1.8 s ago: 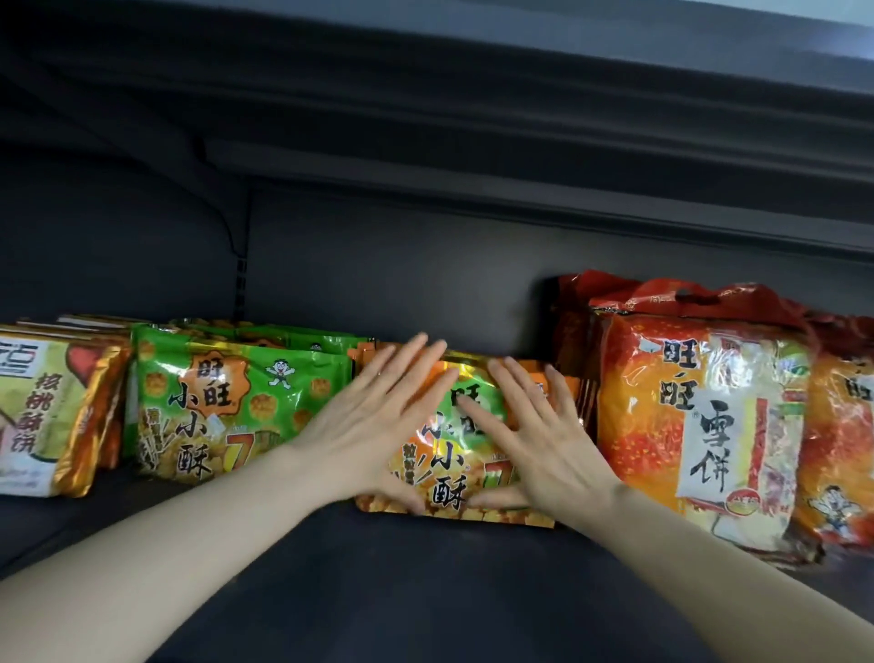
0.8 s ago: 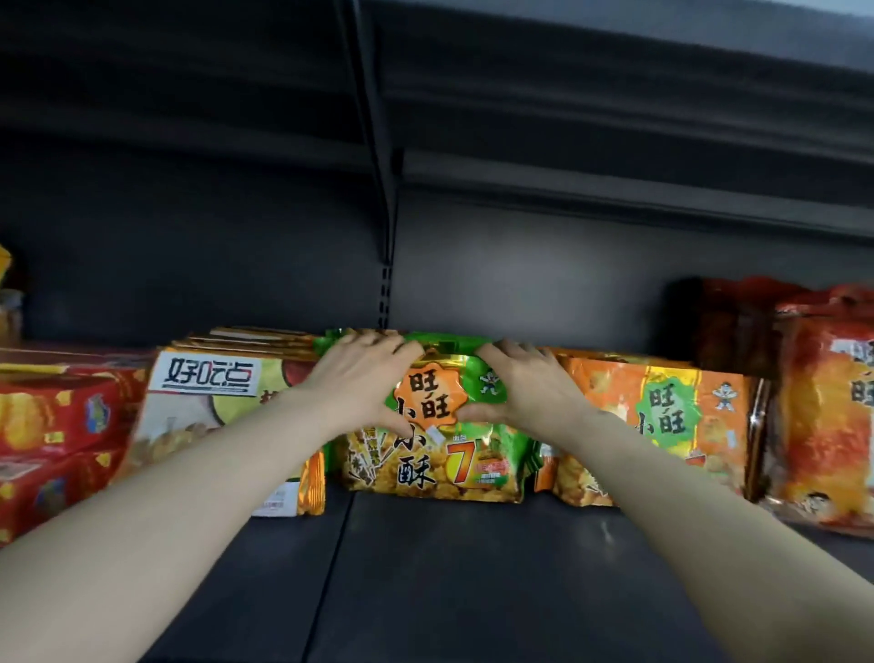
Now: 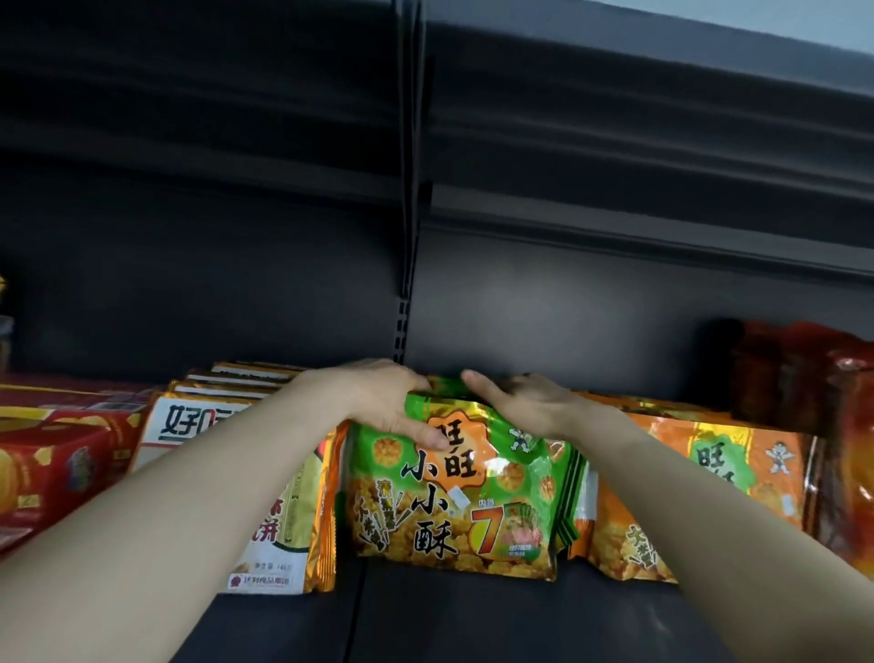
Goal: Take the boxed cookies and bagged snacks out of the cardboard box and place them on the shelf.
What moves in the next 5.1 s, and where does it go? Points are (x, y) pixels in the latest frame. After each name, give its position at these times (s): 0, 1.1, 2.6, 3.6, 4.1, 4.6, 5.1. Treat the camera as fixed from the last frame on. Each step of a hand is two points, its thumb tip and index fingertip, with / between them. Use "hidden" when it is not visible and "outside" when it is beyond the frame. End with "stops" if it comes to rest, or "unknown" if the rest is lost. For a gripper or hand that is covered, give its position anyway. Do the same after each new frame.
white walnut cookie bag: (253, 499) (253, 499) (253, 499) (234, 466) (242, 478) (214, 484) (194, 477)
left hand: (454, 451)/(437, 397) (500, 565)/(510, 423) (475, 457)/(441, 341) (211, 529)/(223, 368) (209, 484)/(226, 339) (183, 498)/(231, 352) outside/(7, 334)
right hand: (463, 372)/(474, 381) (537, 511)/(530, 437) (514, 383)/(527, 364) (234, 535)/(267, 407) (234, 422)/(306, 397) (215, 467)/(256, 390) (140, 431)/(188, 358)

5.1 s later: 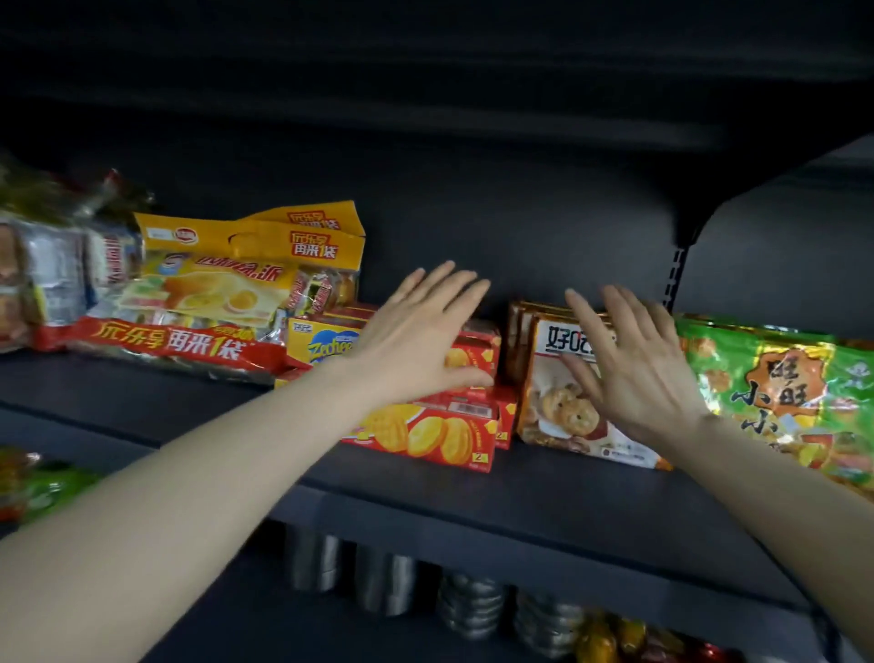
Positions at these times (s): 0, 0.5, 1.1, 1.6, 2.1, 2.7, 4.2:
red and yellow Zecheese box: (403, 431) (403, 431) (403, 431) (386, 420) (388, 418) (393, 424) (381, 415)
red and yellow Zecheese box: (376, 353) (396, 356) (412, 347) (374, 339) (374, 339) (401, 342) (442, 339)
left hand: (498, 377)/(485, 272) (357, 355)/(367, 294) (371, 344)/(393, 305) (338, 414)/(325, 353) (335, 413)/(317, 340) (352, 348)/(322, 300) (340, 418)/(372, 352)
right hand: (567, 346)/(581, 293) (422, 367)/(431, 320) (448, 363)/(445, 321) (441, 380)/(495, 380) (433, 382)/(482, 379) (450, 338)/(484, 324) (372, 432)/(431, 387)

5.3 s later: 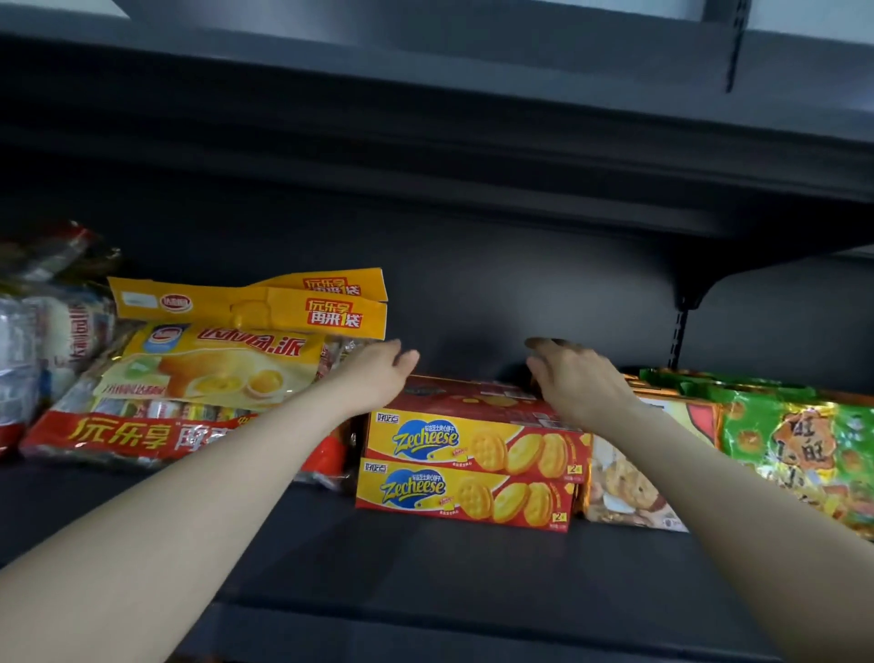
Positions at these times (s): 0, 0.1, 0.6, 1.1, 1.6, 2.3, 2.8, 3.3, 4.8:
red and yellow Zecheese box: (475, 444) (475, 444) (475, 444) (465, 445) (460, 430) (515, 435) stops
yellow Daliyuan pie bag: (218, 376) (218, 376) (218, 376) (218, 376) (218, 376) (218, 376) (213, 373) (242, 370) (231, 360)
left hand: (417, 349)/(401, 337) (425, 356)/(408, 349) (422, 374)/(400, 370) (475, 464)/(476, 389) (407, 487)/(429, 389) (224, 446)/(239, 373) (118, 445)/(143, 362) (172, 439)/(195, 335) (176, 452)/(178, 335)
right hand: (532, 353)/(532, 346) (535, 355)/(528, 353) (528, 371)/(526, 382) (485, 405)/(493, 416) (481, 494)/(510, 407) (331, 452)/(324, 396) (187, 449)/(222, 383) (224, 397)/(236, 367) (233, 456)/(224, 381)

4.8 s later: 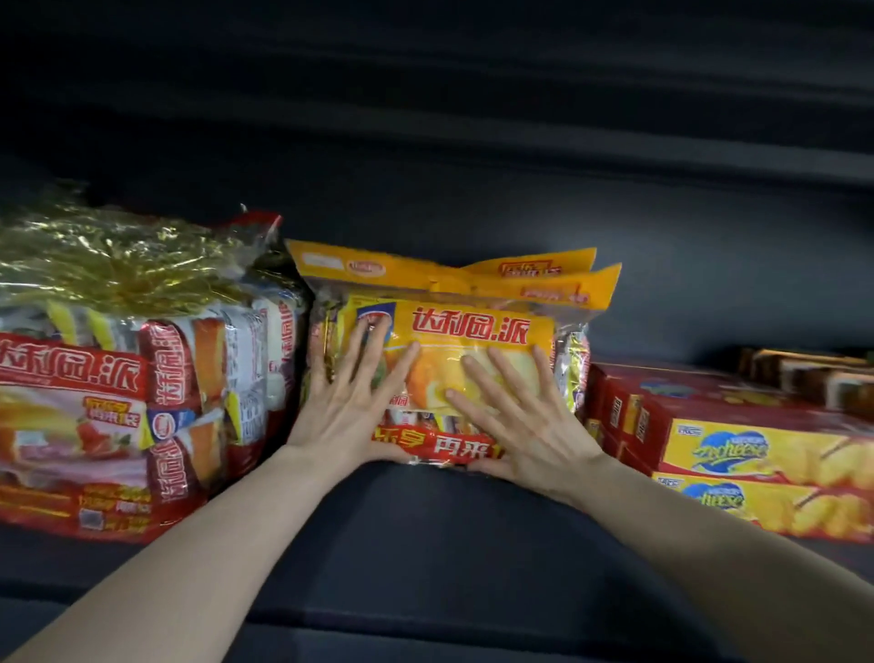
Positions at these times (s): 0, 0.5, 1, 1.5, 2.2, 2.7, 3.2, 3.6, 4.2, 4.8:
left hand: (414, 460)/(405, 335) (382, 452)/(409, 340) (285, 460)/(359, 388) outside (61, 478)/(12, 345) outside outside outside outside unknown
right hand: (471, 462)/(454, 383) (477, 437)/(467, 359) (442, 418)/(455, 351) (107, 523)/(1, 409) (143, 476)/(115, 355) (106, 474)/(28, 372) (18, 452)/outside (44, 433)/(31, 315) outside unknown

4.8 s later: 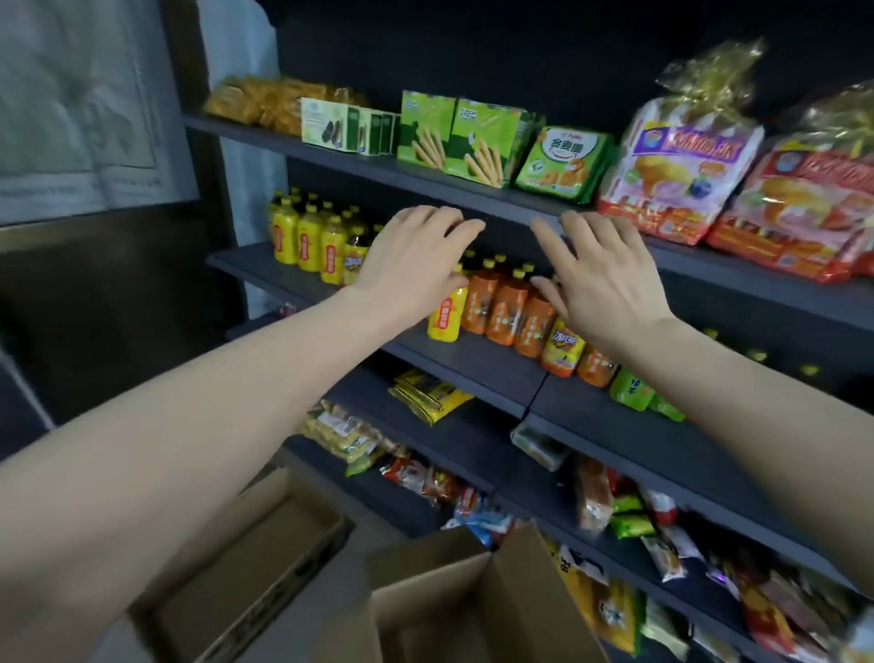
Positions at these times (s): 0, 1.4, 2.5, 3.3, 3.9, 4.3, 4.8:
left hand: (462, 282)/(472, 218) (513, 174)/(529, 151) (539, 175)/(557, 154) (553, 146)/(563, 112) (496, 159)/(492, 99) (481, 165)/(477, 98) (449, 159)/(444, 86)
right hand: (542, 275)/(551, 219) (569, 161)/(570, 117) (575, 111)/(594, 109) (586, 121)/(593, 120) (547, 139)/(567, 95) (490, 149)/(513, 107) (478, 170)/(487, 109)

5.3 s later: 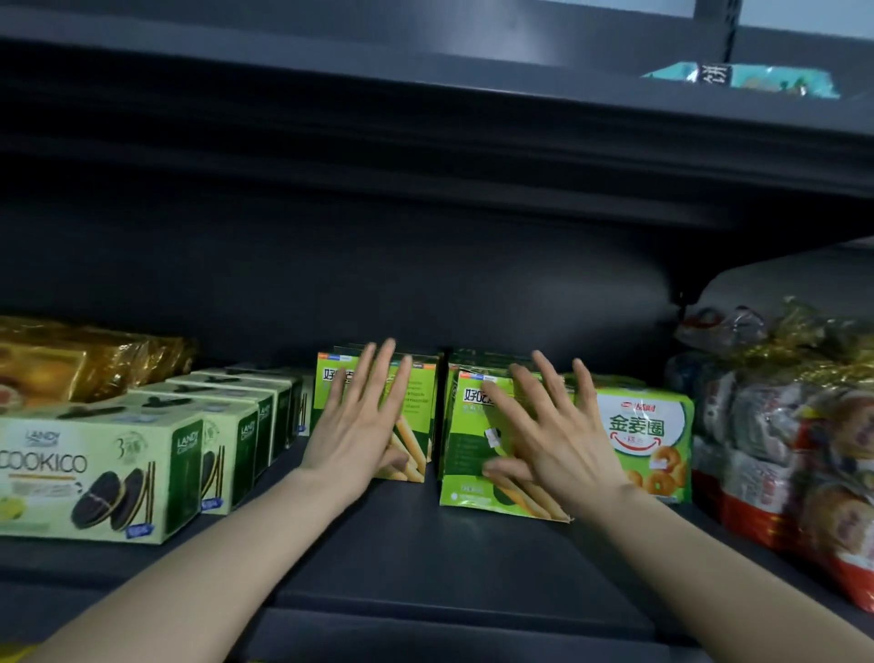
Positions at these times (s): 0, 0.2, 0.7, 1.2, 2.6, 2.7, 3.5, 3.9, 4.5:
left hand: (406, 462)/(404, 357) (389, 416)/(339, 318) (387, 424)/(334, 327) (442, 470)/(425, 392) (432, 398)/(404, 341) (434, 397)/(404, 341) (387, 447)/(407, 370) (276, 518)/(284, 419) outside
right hand: (480, 462)/(492, 381) (452, 363)/(457, 325) (415, 348)/(416, 342) (511, 414)/(540, 378) (481, 350)/(496, 352) (482, 350)/(497, 353) (457, 435)/(479, 365) (368, 463)/(374, 394) (98, 552)/(128, 454)

